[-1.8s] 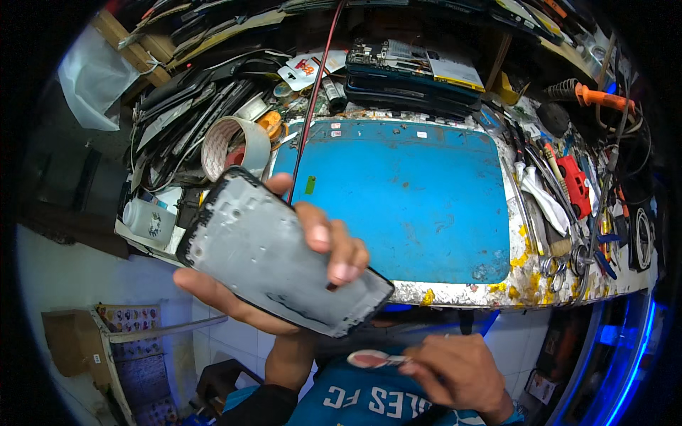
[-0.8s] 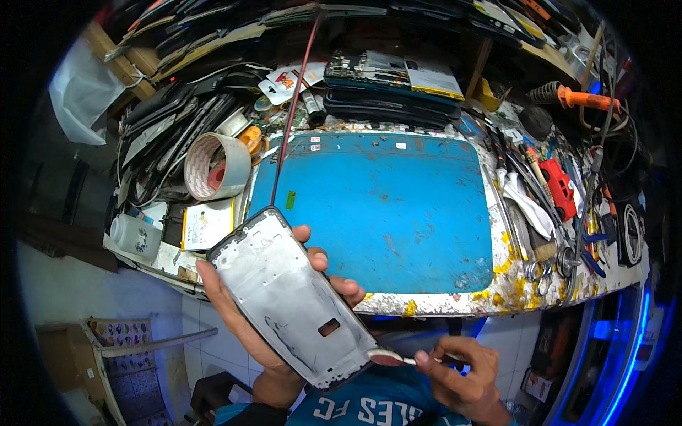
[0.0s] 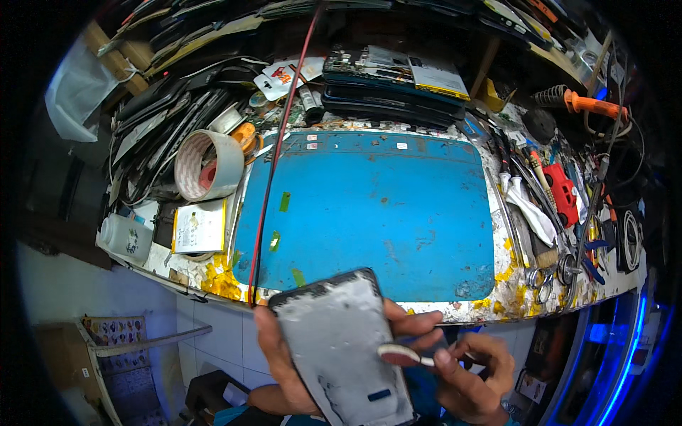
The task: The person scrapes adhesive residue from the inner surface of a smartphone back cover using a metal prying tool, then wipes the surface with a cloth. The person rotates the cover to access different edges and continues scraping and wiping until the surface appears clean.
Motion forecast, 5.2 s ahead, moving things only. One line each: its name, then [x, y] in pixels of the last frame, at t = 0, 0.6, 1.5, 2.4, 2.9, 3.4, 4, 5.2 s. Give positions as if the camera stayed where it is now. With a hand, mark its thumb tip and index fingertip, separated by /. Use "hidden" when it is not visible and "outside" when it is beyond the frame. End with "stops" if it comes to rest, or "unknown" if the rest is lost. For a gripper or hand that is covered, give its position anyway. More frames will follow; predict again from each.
smartphone frame with gray metal plate: [343, 357] [360, 373] [352, 375] [305, 286] [322, 306] [334, 314] [339, 322] [321, 380]
red and white toothbrush: [435, 363] [439, 323] [508, 313] [396, 357] [386, 354] [350, 348] [364, 363] [442, 358]
left hand: [233, 306]/[390, 310] [253, 340]/[396, 319] [251, 334]/[413, 337] [172, 304]/[312, 188] [195, 337]/[348, 225] [221, 368]/[374, 238] [234, 371]/[382, 251] [319, 418]/[268, 312]
right hand: [437, 365]/[432, 351] [444, 328]/[434, 312] [492, 307]/[500, 302] [402, 368]/[388, 349] [387, 365]/[371, 349] [366, 345]/[348, 331] [370, 372]/[355, 352] [396, 370]/[397, 363]

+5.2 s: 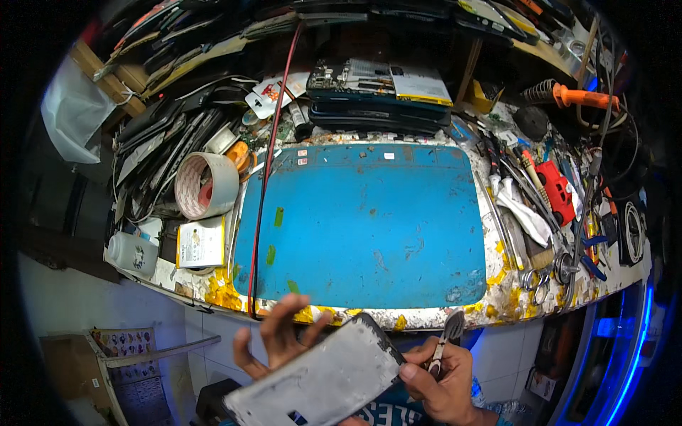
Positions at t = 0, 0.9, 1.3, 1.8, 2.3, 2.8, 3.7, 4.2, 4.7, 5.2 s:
smartphone frame with gray metal plate: [320, 381] [331, 335] [334, 335] [330, 333] [324, 332] [324, 332] [330, 339] stops
red and white toothbrush: [437, 359] [433, 347] [462, 340] [444, 325] [440, 327] [440, 346] [437, 351] [440, 357] [438, 351] [434, 343]
left hand: [315, 416]/[267, 317] [349, 374]/[385, 335] [345, 370]/[381, 337] [337, 371]/[380, 338] [330, 369]/[383, 339] [336, 358]/[381, 337] [343, 366]/[390, 334] stops
right hand: [392, 371]/[393, 364] [399, 361]/[397, 353] [454, 348]/[458, 315] [460, 340]/[438, 317] [454, 342]/[431, 320] [450, 354]/[433, 331] [443, 371]/[432, 339] [446, 372]/[436, 344] stops

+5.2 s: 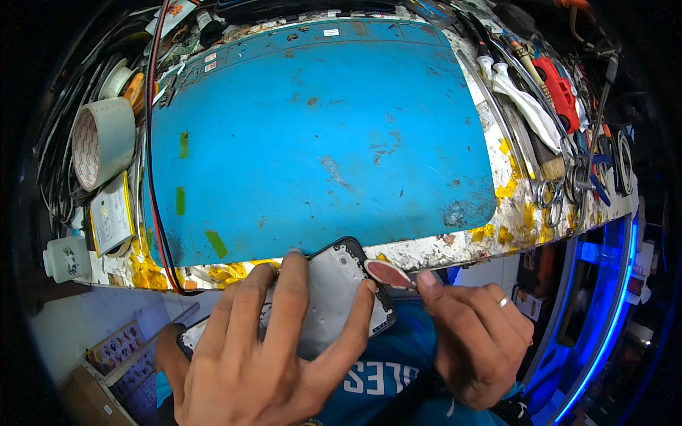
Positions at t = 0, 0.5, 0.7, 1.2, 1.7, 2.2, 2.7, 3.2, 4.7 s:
smartphone frame with gray metal plate: [290, 309] [288, 309] [289, 310] [291, 310] [291, 309] [289, 310] [287, 309] [284, 307] [268, 302]
red and white toothbrush: [430, 290] [437, 300] [437, 306] [438, 309] [439, 312] [450, 332] [437, 321] [462, 284] [470, 216]
left hand: [318, 343]/[368, 292] [314, 347]/[370, 289] [314, 347]/[372, 287] [313, 354]/[369, 286] [311, 358]/[369, 287] [312, 354]/[369, 286] [319, 355]/[358, 289] [317, 353]/[341, 289] [150, 280]/[266, 184]
right hand: [446, 320]/[436, 292] [447, 313]/[432, 282] [444, 313]/[430, 283] [455, 330]/[438, 301] [455, 333]/[437, 309] [456, 340]/[434, 324] [444, 346]/[425, 328] [450, 312]/[445, 288] [470, 219]/[485, 193]

